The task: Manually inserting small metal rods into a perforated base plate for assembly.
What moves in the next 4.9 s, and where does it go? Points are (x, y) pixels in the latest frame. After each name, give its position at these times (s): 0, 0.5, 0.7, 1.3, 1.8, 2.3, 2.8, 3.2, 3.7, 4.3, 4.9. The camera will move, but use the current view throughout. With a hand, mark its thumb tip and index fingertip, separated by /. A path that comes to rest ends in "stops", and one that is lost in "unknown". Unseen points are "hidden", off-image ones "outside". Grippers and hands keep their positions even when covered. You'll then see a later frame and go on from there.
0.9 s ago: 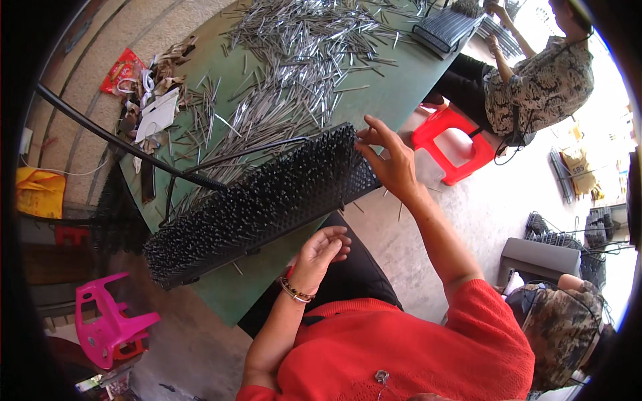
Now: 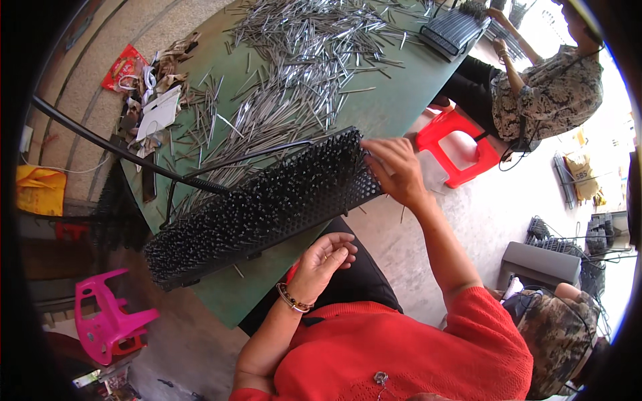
bundle of thin metal rods: hidden hidden hidden hidden (261, 107) (256, 99) (270, 50) (276, 61) (286, 67) (310, 208) (334, 259)
single thin metal rod: hidden hidden hidden hidden hidden hidden hidden hidden hidden (335, 168) (346, 218)
left hand: (344, 249)/(351, 240) (287, 97)/(265, 81) (269, 127)/(246, 111) (268, 133)/(244, 115) (261, 130)/(250, 120) (258, 112)/(248, 118) (278, 42)/(278, 44) (290, 52)/(286, 52) (297, 63)/(295, 64) (330, 206)/(336, 194) (350, 265)/(351, 252)
right hand: (373, 160)/(367, 145) (370, 117)/(371, 111) (371, 116)/(373, 111) (376, 118)/(377, 116) (375, 118)/(376, 115) (375, 118)/(376, 116) (354, 64)/(340, 70) (335, 59)/(310, 64) (311, 68)/(299, 76) (325, 174)/(325, 174) (340, 223)/(339, 223)

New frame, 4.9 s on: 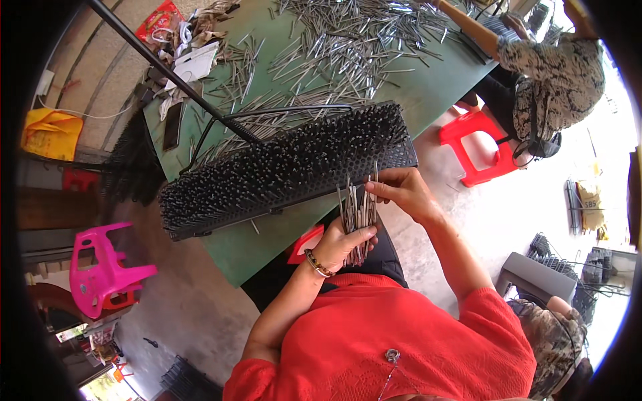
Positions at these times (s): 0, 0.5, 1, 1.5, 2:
single thin metal rod: (376, 183) (369, 152) (363, 158) (360, 158) hidden
left hand: (372, 230)/(375, 218) (365, 225)/(366, 212) (364, 234)/(364, 222) stops
right hand: (370, 187)/(368, 188) (372, 143)/(375, 136) (364, 158)/(366, 143) (362, 157)/(365, 140) (362, 159)/(353, 142)

